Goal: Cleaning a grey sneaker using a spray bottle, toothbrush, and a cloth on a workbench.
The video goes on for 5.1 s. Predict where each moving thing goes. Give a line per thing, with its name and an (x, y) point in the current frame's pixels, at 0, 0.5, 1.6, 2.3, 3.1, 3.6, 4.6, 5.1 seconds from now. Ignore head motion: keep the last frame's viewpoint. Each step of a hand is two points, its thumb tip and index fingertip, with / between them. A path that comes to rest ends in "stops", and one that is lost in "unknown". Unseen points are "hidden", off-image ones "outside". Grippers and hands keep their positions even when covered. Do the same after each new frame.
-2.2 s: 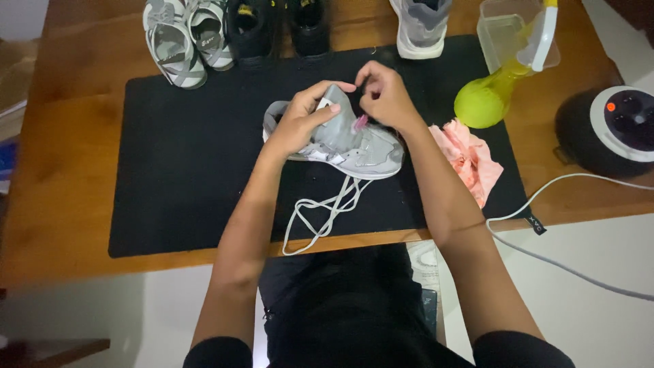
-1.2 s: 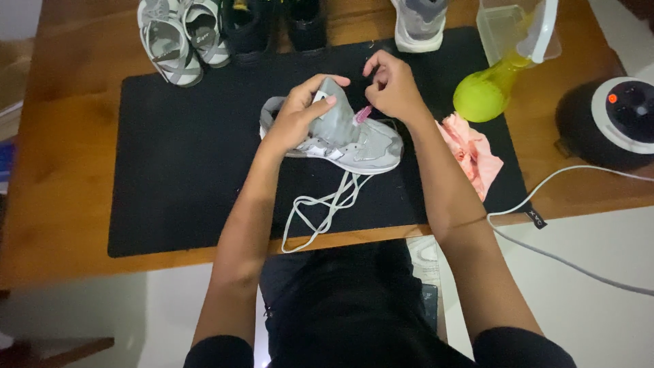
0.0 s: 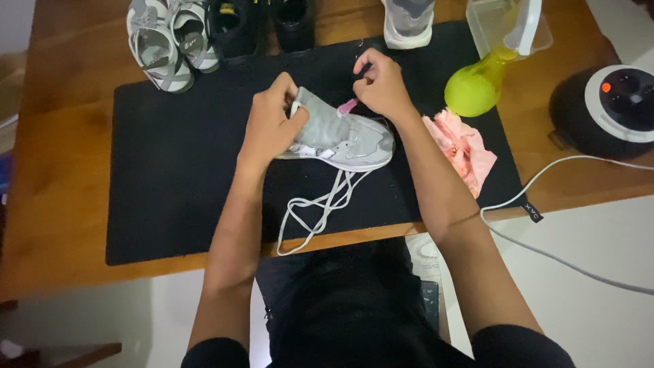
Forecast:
pink toothbrush: (358, 100) (353, 102) (359, 87) (362, 82) (356, 84) (355, 92) (357, 102) (356, 107)
left hand: (301, 110)/(290, 107) (303, 115)/(300, 108) (321, 105)/(322, 111) (320, 106)/(324, 109) (314, 105)/(323, 110) (312, 106)/(316, 114) (311, 112)/(308, 111) (307, 110)/(306, 108)
right hand: (359, 85)/(356, 77) (354, 84)/(352, 76) (364, 67)/(364, 60) (368, 62)/(368, 56) (363, 64)/(364, 59) (350, 77)/(349, 70) (354, 87)/(348, 77) (346, 100)/(340, 91)

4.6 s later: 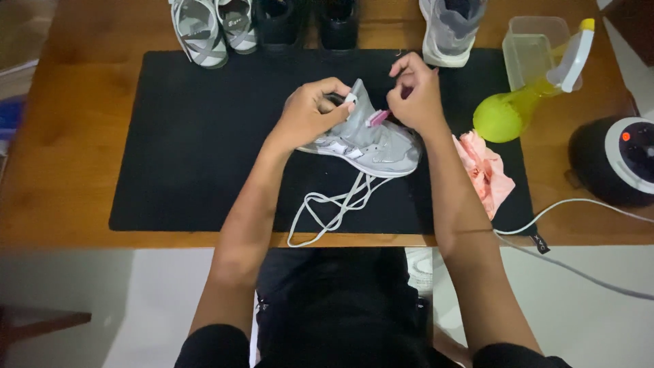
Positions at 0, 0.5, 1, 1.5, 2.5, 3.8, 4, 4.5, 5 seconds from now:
grey sneaker: (358, 140) (357, 141) (357, 140) (357, 140) (357, 137) (355, 139) (350, 140) (356, 133) (330, 95)
pink toothbrush: (393, 106) (393, 111) (389, 112) (393, 108) (391, 105) (386, 114) (391, 116) (405, 100) (419, 80)
left hand: (351, 108)/(348, 107) (347, 105)/(347, 103) (348, 108)/(346, 105) (350, 113)/(344, 105) (335, 100)/(353, 90) (349, 100)/(346, 90) (318, 73)/(315, 67) (322, 142)/(314, 95) (292, 92)/(282, 90)
right hand: (394, 92)/(391, 81) (383, 103)/(380, 92) (382, 102)/(378, 92) (392, 88)/(392, 80) (392, 92)/(392, 84) (377, 106)/(374, 101) (390, 97)/(388, 92) (409, 83)/(406, 82) (423, 56)/(426, 57)

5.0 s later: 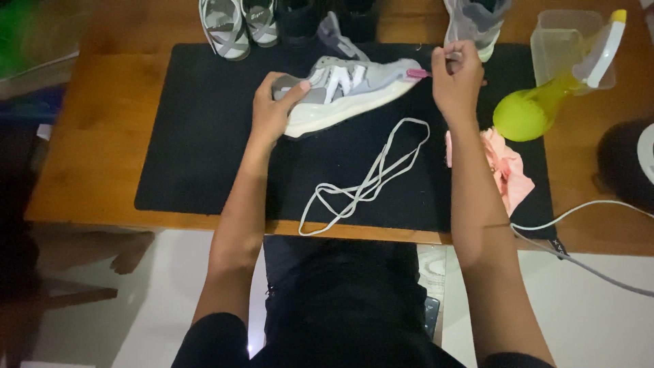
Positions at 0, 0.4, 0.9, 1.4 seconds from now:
grey sneaker: (344, 90) (338, 76) (348, 81) (347, 83)
pink toothbrush: (435, 76) (413, 88) (390, 94) (417, 85)
left hand: (306, 85)/(298, 84) (302, 81)/(292, 93) (322, 90)/(306, 104) (322, 90)/(300, 107)
right hand: (440, 51)/(443, 52) (402, 66)/(412, 62) (377, 79)/(385, 82) (415, 76)/(415, 71)

